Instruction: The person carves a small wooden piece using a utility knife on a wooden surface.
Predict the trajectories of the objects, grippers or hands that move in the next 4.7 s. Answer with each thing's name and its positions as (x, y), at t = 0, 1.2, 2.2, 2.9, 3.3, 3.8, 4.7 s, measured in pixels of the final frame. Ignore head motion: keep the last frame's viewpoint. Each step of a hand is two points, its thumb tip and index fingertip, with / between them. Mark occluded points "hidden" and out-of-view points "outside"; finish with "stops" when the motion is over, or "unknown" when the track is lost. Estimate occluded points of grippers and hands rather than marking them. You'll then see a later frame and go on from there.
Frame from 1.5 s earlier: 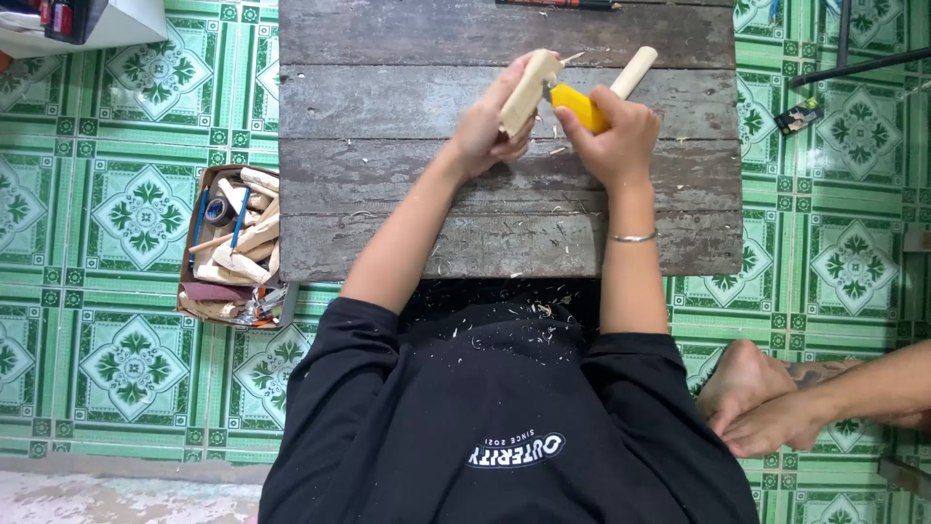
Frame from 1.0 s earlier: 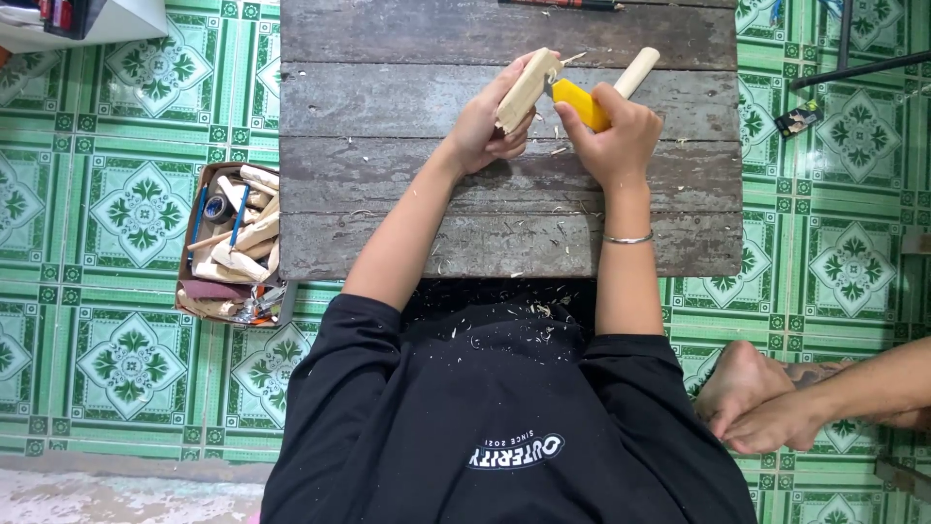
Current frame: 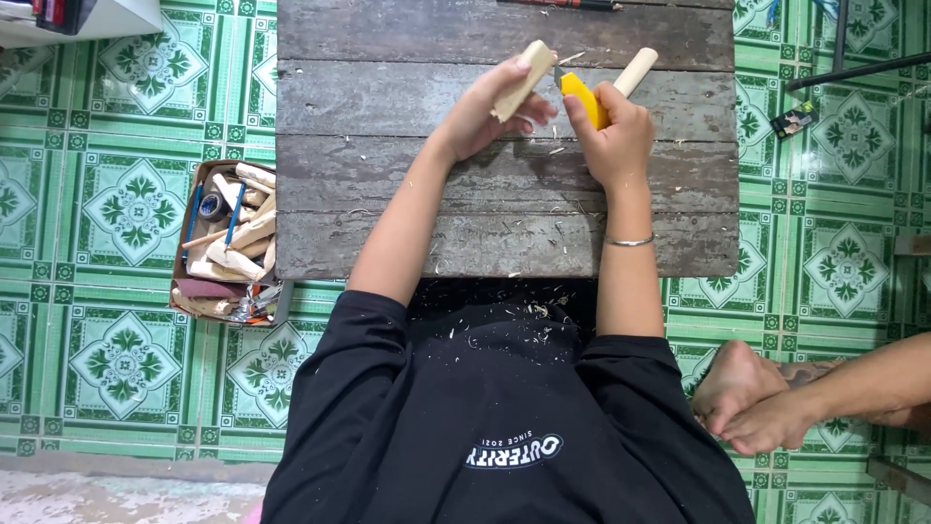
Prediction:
pale carved wooden block: (522, 80) (520, 77) (524, 74) (532, 80) (536, 91) (516, 64) (512, 58)
yellow utility knife: (582, 99) (551, 120) (555, 119) (585, 90) (620, 62) (566, 97) (560, 102)
left hand: (519, 69)/(545, 72) (508, 55)/(533, 35) (513, 52)/(540, 28) (523, 51)/(555, 35) (533, 63)/(559, 82) (507, 38)/(537, 24) (500, 31)/(528, 40)
right hand: (570, 97)/(591, 121) (532, 120)/(563, 132) (533, 118)/(568, 128) (562, 86)/(598, 108) (606, 58)/(614, 87) (549, 95)/(578, 115) (544, 104)/(572, 113)

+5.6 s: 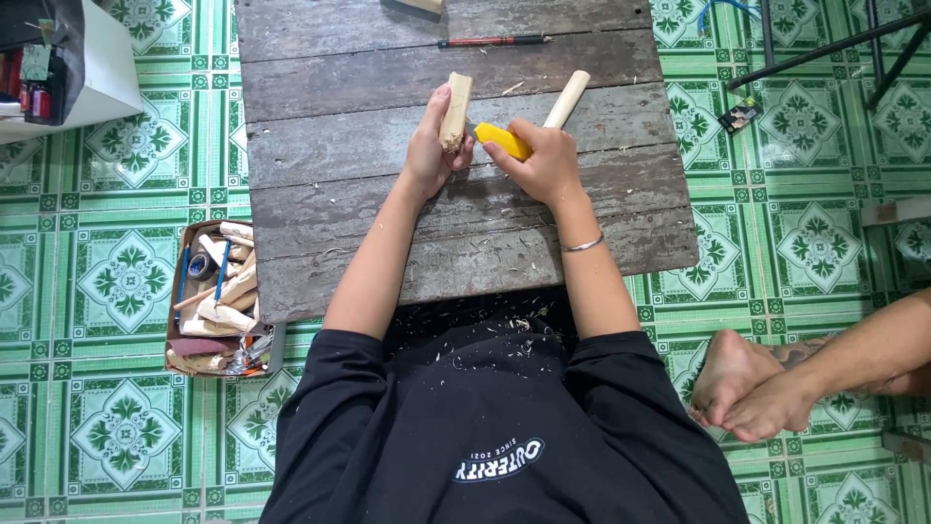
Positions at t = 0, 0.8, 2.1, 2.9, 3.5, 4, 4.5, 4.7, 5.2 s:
left hand: (441, 90)/(464, 88) (443, 89)/(466, 83) (441, 88)/(473, 101) (442, 87)/(467, 99) (442, 88)/(468, 97) (444, 90)/(467, 89) (444, 89)/(468, 90) (444, 89)/(466, 89) (444, 86)/(466, 65)

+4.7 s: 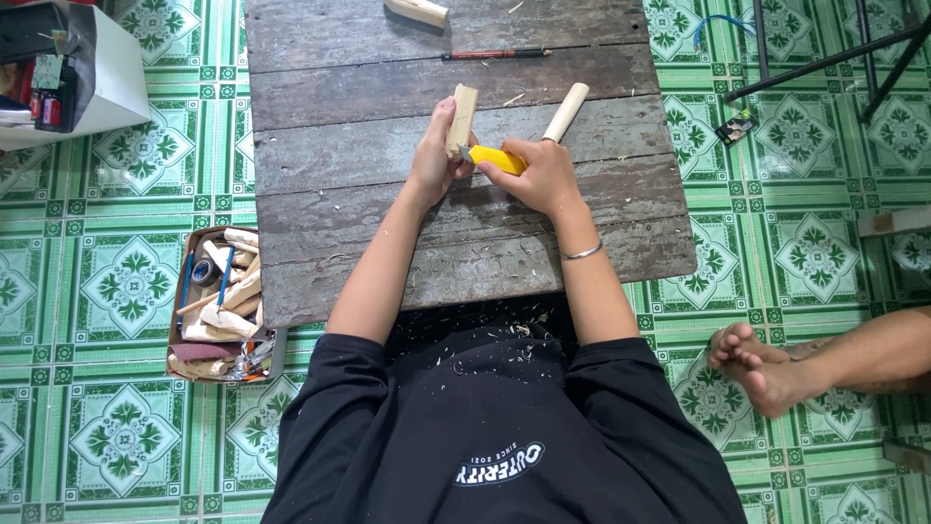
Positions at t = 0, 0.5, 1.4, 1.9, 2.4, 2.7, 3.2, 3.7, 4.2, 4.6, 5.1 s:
yellow utility knife: (496, 159) (495, 158) (495, 153) (499, 153) (496, 152) (495, 155) (493, 156) (495, 155) (523, 133) (529, 131) (494, 161)
left hand: (447, 102)/(469, 101) (447, 99)/(469, 78) (446, 101)/(464, 83) (447, 101)/(463, 82) (440, 101)/(454, 86) (436, 99)/(452, 81) (446, 103)/(466, 83) (452, 106)/(476, 88) (462, 116)/(486, 121) (451, 109)/(471, 126) (455, 109)/(490, 109)
right hand: (483, 164)/(506, 164) (481, 162)/(504, 162) (477, 156)/(513, 161) (478, 156)/(517, 161) (480, 154)/(512, 162) (479, 157)/(509, 163) (480, 159)/(505, 163) (479, 159)/(511, 164) (511, 136)/(524, 136) (516, 130)/(537, 146) (481, 165)/(509, 166)

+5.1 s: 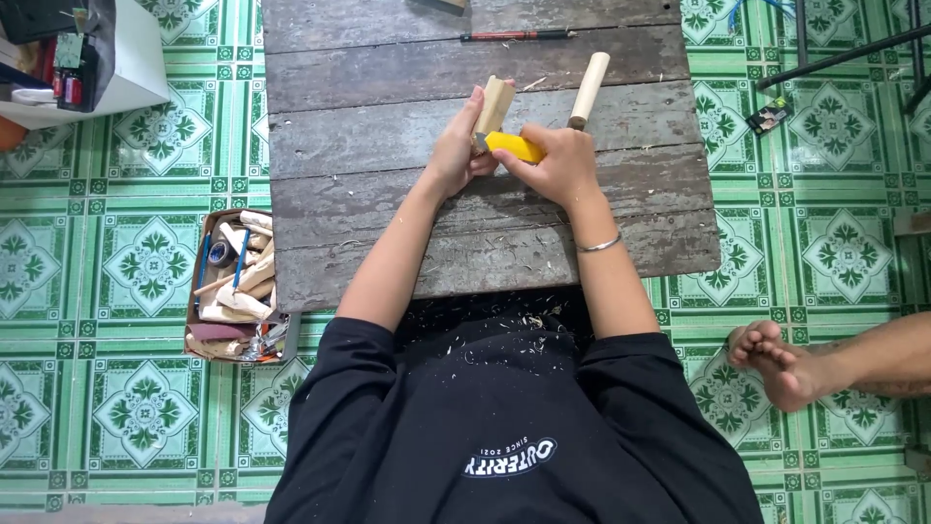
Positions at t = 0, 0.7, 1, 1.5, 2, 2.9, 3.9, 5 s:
pale carved wooden block: (493, 112) (498, 112) (498, 113) (514, 131) (491, 111) stops
yellow utility knife: (514, 147) (517, 143) (520, 144) (580, 97) (517, 150) stops
left hand: (475, 92)/(510, 92) (484, 84)/(516, 104) (483, 83)/(516, 112) (504, 103)/(524, 131) (470, 88)/(499, 97) (475, 86)/(497, 79) (478, 86)/(505, 94) (485, 95)/(508, 78)
right hand: (499, 151)/(529, 153) (508, 144)/(528, 150) (508, 144)/(530, 149) (570, 92)/(584, 123) (504, 152)/(529, 156) (506, 145)/(525, 153) (508, 141)/(529, 148) (507, 152)/(532, 152)

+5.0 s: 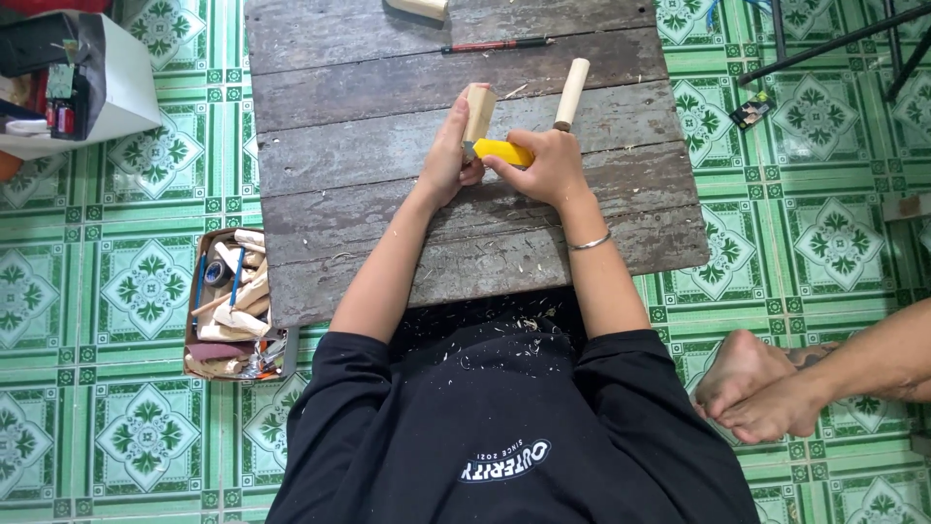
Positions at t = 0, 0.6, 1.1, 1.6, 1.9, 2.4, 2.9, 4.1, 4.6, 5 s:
pale carved wooden block: (476, 118) (486, 132) (487, 124) (489, 124) (500, 147) (485, 125) (489, 124) (502, 133) (494, 132) (492, 131)
yellow utility knife: (503, 151) (525, 129) (511, 152) (515, 149) (563, 107) (513, 151) (517, 148) (652, 118) (527, 151) (527, 148)
left hand: (463, 102)/(486, 85) (469, 107)/(497, 88) (471, 104)/(497, 86) (473, 105)/(501, 93) (491, 115)/(521, 106) (465, 97)/(496, 88) (470, 99)/(498, 93) (482, 104)/(511, 99) (478, 106)/(505, 89) (476, 113)/(505, 94)
right hand: (490, 157)/(515, 156) (510, 130)/(540, 146) (499, 161)/(527, 160) (497, 158)/(532, 155) (545, 103)/(567, 127) (500, 151)/(522, 159) (502, 148)/(530, 154) (650, 109)/(638, 146) (508, 157)/(542, 158) (510, 154)/(543, 154)

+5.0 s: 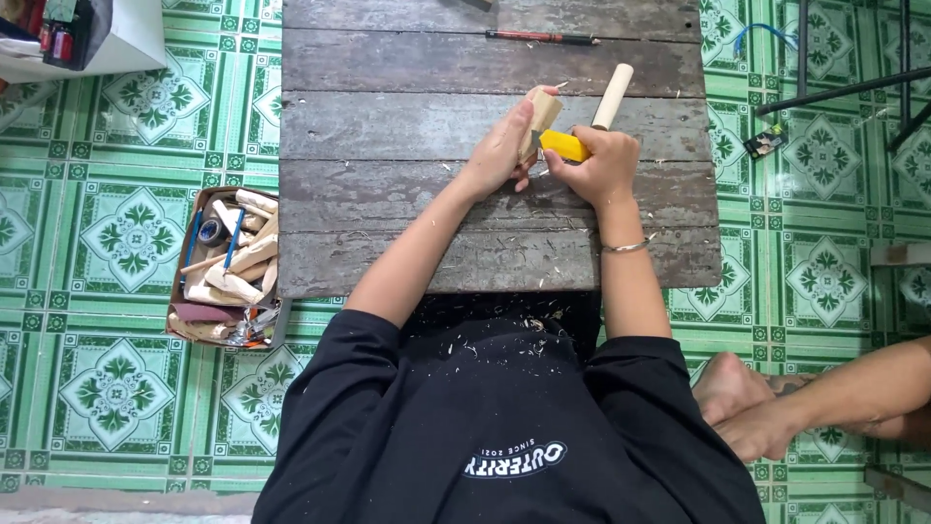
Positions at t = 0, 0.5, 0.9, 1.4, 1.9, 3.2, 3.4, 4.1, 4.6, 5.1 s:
yellow utility knife: (563, 146) (565, 139) (550, 152) (584, 117) (554, 143) (560, 132) (560, 132) (601, 102) (551, 144) (554, 136)
left hand: (526, 101)/(554, 87) (517, 97)/(543, 82) (520, 101)/(545, 83) (525, 104)/(552, 106) (520, 96)/(545, 91) (523, 93)/(551, 86) (521, 92)/(544, 86) (529, 102)/(556, 99) (517, 92)/(543, 72) (520, 96)/(544, 80)
right hand: (545, 150)/(578, 155) (553, 149)/(576, 156) (535, 158)/(565, 160) (566, 114)/(591, 138) (538, 148)/(571, 155) (539, 133)/(575, 146) (539, 134)/(575, 147) (586, 102)/(599, 131) (537, 148)/(567, 157) (538, 142)/(579, 152)

